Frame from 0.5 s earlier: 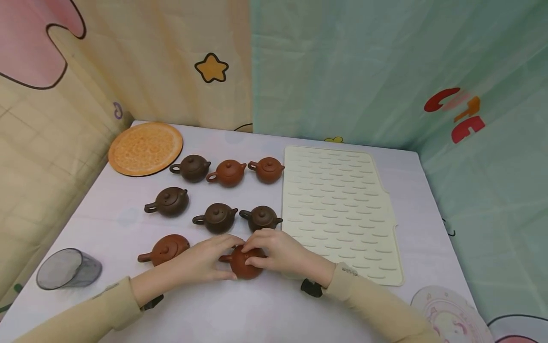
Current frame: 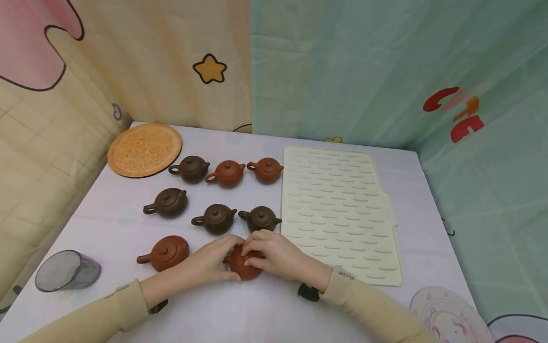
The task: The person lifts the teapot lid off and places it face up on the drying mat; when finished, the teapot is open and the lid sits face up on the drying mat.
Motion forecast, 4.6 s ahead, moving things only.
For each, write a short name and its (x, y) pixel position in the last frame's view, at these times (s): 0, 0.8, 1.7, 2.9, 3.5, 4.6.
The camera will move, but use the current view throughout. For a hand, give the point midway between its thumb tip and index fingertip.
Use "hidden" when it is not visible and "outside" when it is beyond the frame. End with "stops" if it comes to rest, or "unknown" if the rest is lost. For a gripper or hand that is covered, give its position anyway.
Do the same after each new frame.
red clay teapot lid: (245, 255) (294, 230) (309, 232) stops
dark brown teapot lid: (262, 214) (262, 214) (262, 214) (263, 215) (263, 216) (319, 189)
left hand: (241, 264) (240, 262) (240, 262) (254, 216) (254, 220) (255, 221)
right hand: (241, 261) (295, 229) (309, 225) (258, 213) (257, 217) (321, 180)

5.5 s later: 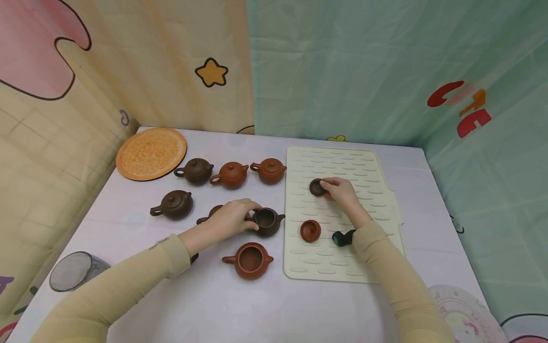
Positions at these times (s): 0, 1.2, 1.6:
left hand: (258, 221) (257, 164) (255, 165)
right hand: (320, 180) (277, 157) (267, 163)

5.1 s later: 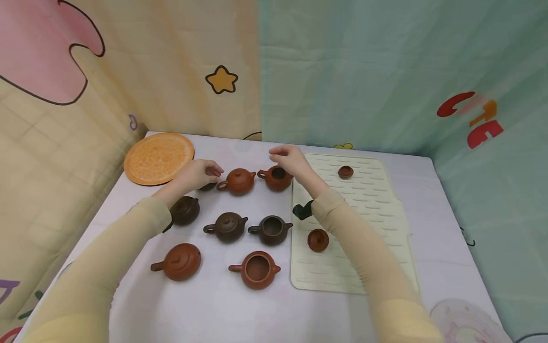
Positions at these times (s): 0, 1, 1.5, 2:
red clay teapot lid: (240, 176) (239, 178) (238, 177) (243, 164)
right hand: (268, 154) (234, 173) (234, 174) (244, 160)

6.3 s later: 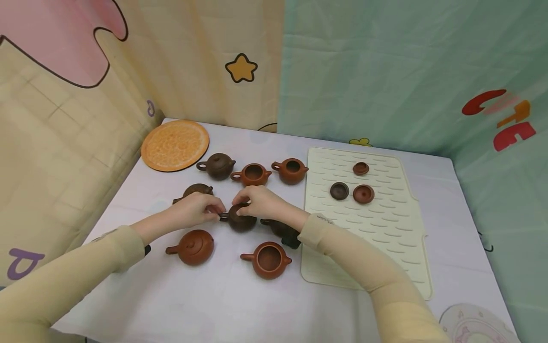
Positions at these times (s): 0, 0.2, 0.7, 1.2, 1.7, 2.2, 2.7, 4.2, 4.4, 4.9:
dark brown teapot lid: (240, 212) (240, 211) (240, 212) (252, 192) (355, 199) (366, 233) (369, 237) stops
left hand: (217, 218) (219, 218) (219, 218) (219, 218) (218, 216) (219, 216) (219, 216) (170, 244) stops
right hand: (232, 210) (235, 210) (234, 212) (253, 187) (357, 194) (369, 225) (372, 227) (205, 223) (182, 239) (183, 248)

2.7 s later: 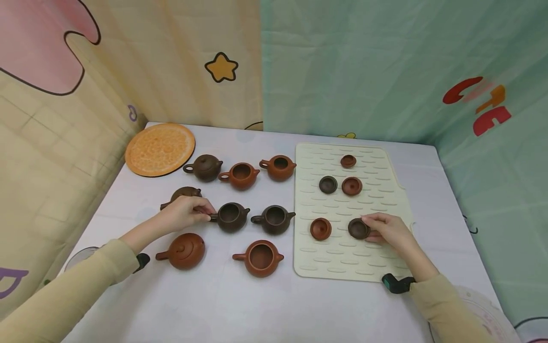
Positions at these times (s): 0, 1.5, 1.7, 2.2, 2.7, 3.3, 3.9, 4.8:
red clay teapot lid: (184, 248) (184, 248) (181, 249) (178, 250) (179, 249) (177, 229) (344, 181) (394, 236)
left hand: (208, 218) (159, 251) (160, 255) stops
right hand: (361, 219) (194, 227) (171, 245) (173, 253) (177, 249) (176, 226) (346, 176) (391, 232)

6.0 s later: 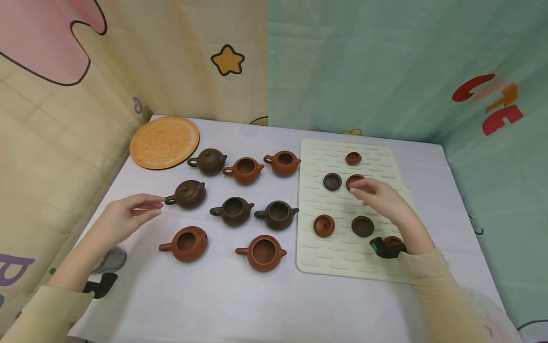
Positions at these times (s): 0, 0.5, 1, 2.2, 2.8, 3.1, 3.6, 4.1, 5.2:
dark brown teapot lid: (188, 190) (188, 190) (187, 191) (185, 184) (282, 154) (358, 171) (399, 186) (394, 193) (392, 195)
left hand: (158, 209) (170, 192) (170, 195) (170, 195) (170, 195) (170, 195) (170, 195) (170, 195) (171, 182)
right hand: (349, 188) (220, 169) (180, 185) (182, 181) (280, 151) (357, 164) (402, 178) (397, 187) (390, 169)

